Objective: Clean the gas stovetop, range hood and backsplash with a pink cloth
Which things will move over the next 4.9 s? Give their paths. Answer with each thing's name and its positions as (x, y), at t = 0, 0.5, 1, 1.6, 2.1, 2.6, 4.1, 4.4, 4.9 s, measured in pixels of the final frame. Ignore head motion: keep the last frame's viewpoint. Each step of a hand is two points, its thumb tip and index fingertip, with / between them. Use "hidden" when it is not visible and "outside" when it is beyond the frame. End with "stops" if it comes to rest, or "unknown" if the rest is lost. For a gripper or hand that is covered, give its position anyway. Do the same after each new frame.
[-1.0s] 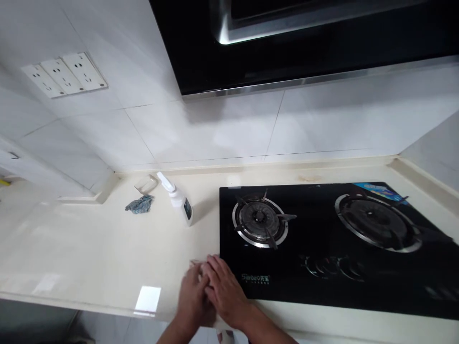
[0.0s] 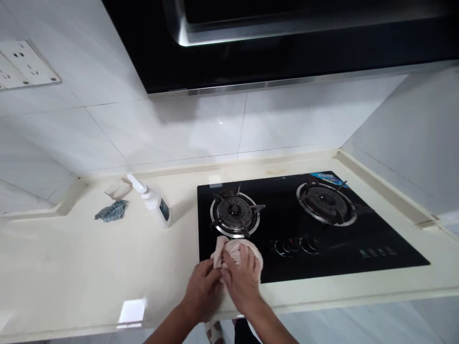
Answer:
pink cloth: (237, 256) (223, 268) (262, 285) (150, 301) (214, 289) (334, 269) (444, 237) (415, 240) (377, 205)
left hand: (216, 279)/(222, 275) (214, 295)/(220, 283) (261, 318)/(258, 296) (133, 330)/(138, 311) unknown
right hand: (222, 268)/(223, 252) (219, 295)/(219, 275) (253, 311)/(253, 298) (141, 342)/(142, 317) (226, 332)/(223, 313) (364, 307)/(354, 288) outside/(449, 238) (420, 260)/(408, 245) (368, 203)/(365, 196)

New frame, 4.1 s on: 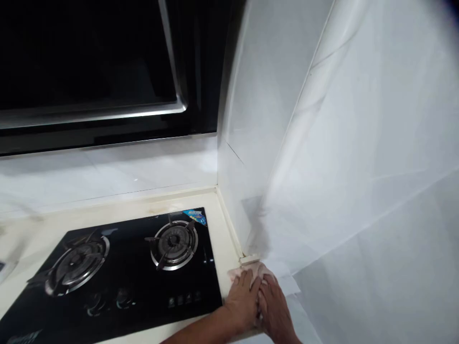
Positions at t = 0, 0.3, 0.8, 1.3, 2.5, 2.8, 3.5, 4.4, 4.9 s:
pink cloth: (252, 281) (238, 285) (213, 250) (204, 216) (212, 275) (192, 283) (215, 286) (206, 215) (183, 220)
left hand: (261, 306)/(259, 277) (230, 306)/(234, 286) (196, 312)/(199, 288) (189, 297)/(199, 289) (196, 313)/(185, 280) (182, 321)/(171, 293) (230, 310)/(228, 284) (192, 300)/(188, 285) unknown
right hand: (258, 296)/(253, 282) (235, 309)/(229, 292) (204, 248)/(210, 240) (198, 212)/(203, 207) (205, 282)/(205, 271) (182, 312)/(177, 291) (222, 303)/(216, 284) (195, 213)/(198, 207) (174, 222)/(173, 220)

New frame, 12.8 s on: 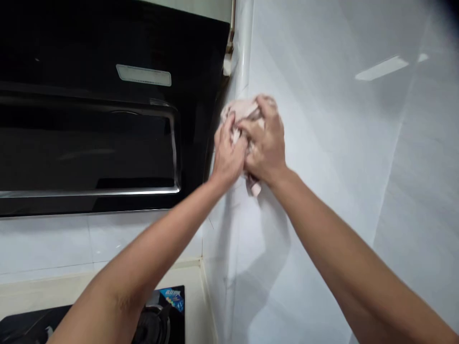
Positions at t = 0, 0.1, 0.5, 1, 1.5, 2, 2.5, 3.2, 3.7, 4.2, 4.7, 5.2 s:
pink cloth: (247, 129) (250, 115) (245, 219) outside (190, 342) outside outside outside outside outside outside outside
left hand: (241, 135)/(235, 119) (237, 110)/(238, 96) (238, 238)/(231, 218) outside outside/(200, 327) outside unknown
right hand: (248, 136)/(241, 130) (255, 113)/(245, 109) (238, 237)/(245, 225) unknown

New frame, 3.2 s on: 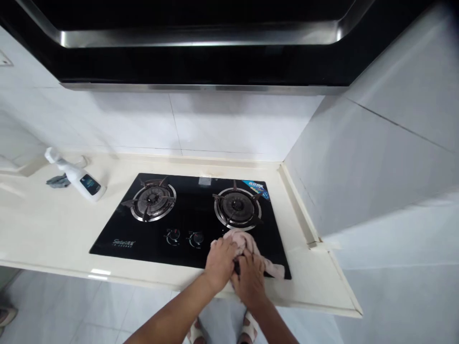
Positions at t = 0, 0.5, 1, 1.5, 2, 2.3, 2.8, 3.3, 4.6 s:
pink cloth: (245, 249) (182, 262) (288, 274) (313, 281) (186, 275) (166, 273) (179, 269) (203, 275) (189, 222)
left hand: (231, 258)/(238, 246) (170, 274)/(171, 259) (303, 302)/(295, 283) (316, 303)/(316, 291) (171, 288)/(173, 270) (137, 279)/(140, 261) (151, 261)/(155, 246) (149, 262)/(154, 246) (149, 263)/(148, 248)
right hand: (237, 269)/(237, 261) (176, 284)/(177, 273) (304, 303)/(301, 301) (312, 303)/(311, 283) (178, 292)/(175, 273) (180, 272)/(175, 262) (172, 257)/(183, 241) (207, 268)/(208, 258) (174, 223)/(179, 214)

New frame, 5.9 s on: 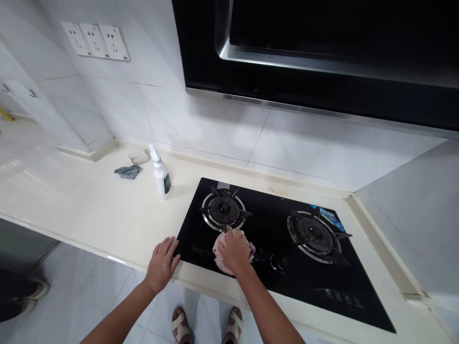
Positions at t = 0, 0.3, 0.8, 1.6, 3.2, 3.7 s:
pink cloth: (232, 251) (242, 273) (247, 297) (269, 230) (249, 200) (203, 184)
right hand: (223, 241)/(226, 233) (241, 275)/(244, 265) (257, 286)/(256, 286) (264, 233)/(264, 224) (243, 191)/(241, 189) (199, 187)/(194, 184)

